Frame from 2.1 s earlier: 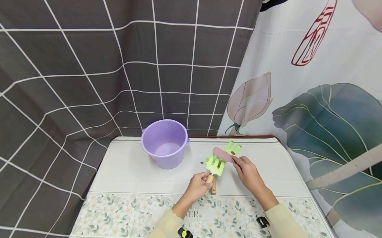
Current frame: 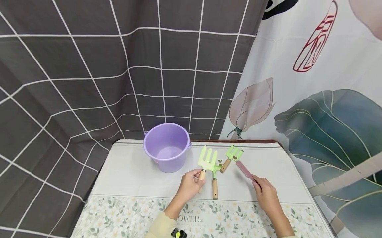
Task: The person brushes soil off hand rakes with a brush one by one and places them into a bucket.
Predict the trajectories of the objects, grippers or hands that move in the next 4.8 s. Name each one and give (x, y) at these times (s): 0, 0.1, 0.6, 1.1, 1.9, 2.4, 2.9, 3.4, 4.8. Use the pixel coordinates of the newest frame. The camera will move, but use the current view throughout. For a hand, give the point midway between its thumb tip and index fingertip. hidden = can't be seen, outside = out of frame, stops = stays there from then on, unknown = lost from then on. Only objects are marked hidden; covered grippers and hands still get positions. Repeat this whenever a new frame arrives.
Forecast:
green three-pronged hand fork with wooden handle: (205, 167) (203, 165) (190, 156) (176, 150) (165, 143) (165, 143) (167, 149) (167, 153) (171, 144)
left hand: (206, 177) (204, 175) (189, 166) (174, 158) (164, 150) (164, 149) (163, 148) (167, 146) (172, 136)

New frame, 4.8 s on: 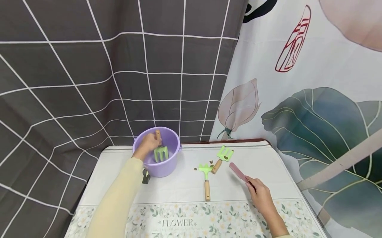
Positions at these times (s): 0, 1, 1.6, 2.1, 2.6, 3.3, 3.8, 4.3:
pink cleaning brush: (240, 174) (242, 169) (238, 169) (237, 168) (235, 170) (233, 171) (231, 174) (227, 178)
left hand: (162, 140) (172, 141) (180, 157) (191, 175) (195, 184) (204, 187) (209, 189) (209, 189)
right hand: (250, 181) (252, 176) (248, 174) (246, 174) (244, 175) (243, 177) (241, 179) (237, 182)

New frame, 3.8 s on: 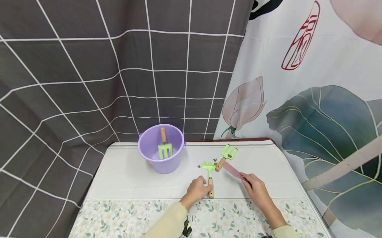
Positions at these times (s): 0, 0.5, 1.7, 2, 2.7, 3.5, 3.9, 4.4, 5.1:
small green hand rake with wooden handle: (210, 178) (210, 179) (207, 176) (207, 175) (205, 174) (207, 171) stops
pink cleaning brush: (235, 173) (231, 176) (230, 179) (229, 178) (228, 176) (225, 167) (223, 165) (224, 163) (228, 159)
right hand: (245, 178) (241, 181) (240, 182) (240, 182) (237, 179) (233, 169) (232, 166) (233, 165) (237, 163)

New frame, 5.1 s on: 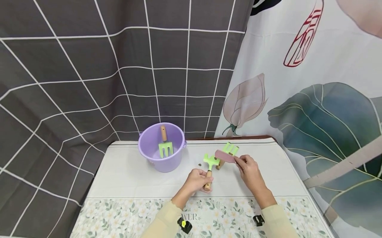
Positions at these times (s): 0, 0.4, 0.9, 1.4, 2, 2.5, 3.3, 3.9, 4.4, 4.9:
pink cleaning brush: (229, 158) (228, 161) (227, 160) (228, 158) (221, 160) (221, 158) (230, 154) (232, 155) stops
left hand: (215, 180) (214, 179) (214, 179) (213, 179) (216, 181) (216, 182) (212, 179) (207, 174) stops
right hand: (238, 161) (237, 164) (237, 163) (238, 162) (230, 162) (229, 160) (240, 158) (243, 160) stops

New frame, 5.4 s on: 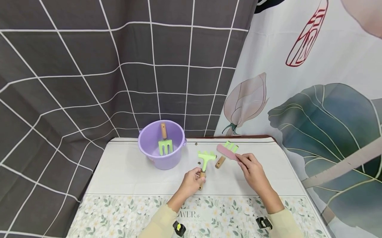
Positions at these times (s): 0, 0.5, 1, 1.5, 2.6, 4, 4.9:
small green hand rake with wooden handle: (204, 171) (205, 171) (207, 172) (208, 172) (208, 176) (182, 151) (162, 146)
pink cleaning brush: (230, 154) (222, 157) (225, 152) (217, 156) (228, 158) (236, 166) (236, 165)
left hand: (207, 176) (209, 177) (210, 179) (211, 180) (211, 183) (183, 155) (163, 151)
right hand: (241, 159) (233, 160) (236, 156) (228, 159) (239, 163) (247, 171) (247, 171)

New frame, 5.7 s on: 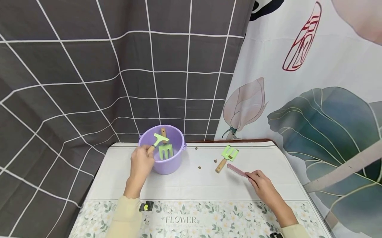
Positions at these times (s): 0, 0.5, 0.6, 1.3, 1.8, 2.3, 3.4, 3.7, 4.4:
small green hand rake with wooden handle: (154, 146) (157, 147) (158, 147) (159, 152) stops
left hand: (152, 151) (157, 148) (157, 147) (162, 145) (165, 146) (165, 147) (162, 137) (165, 140) (179, 154)

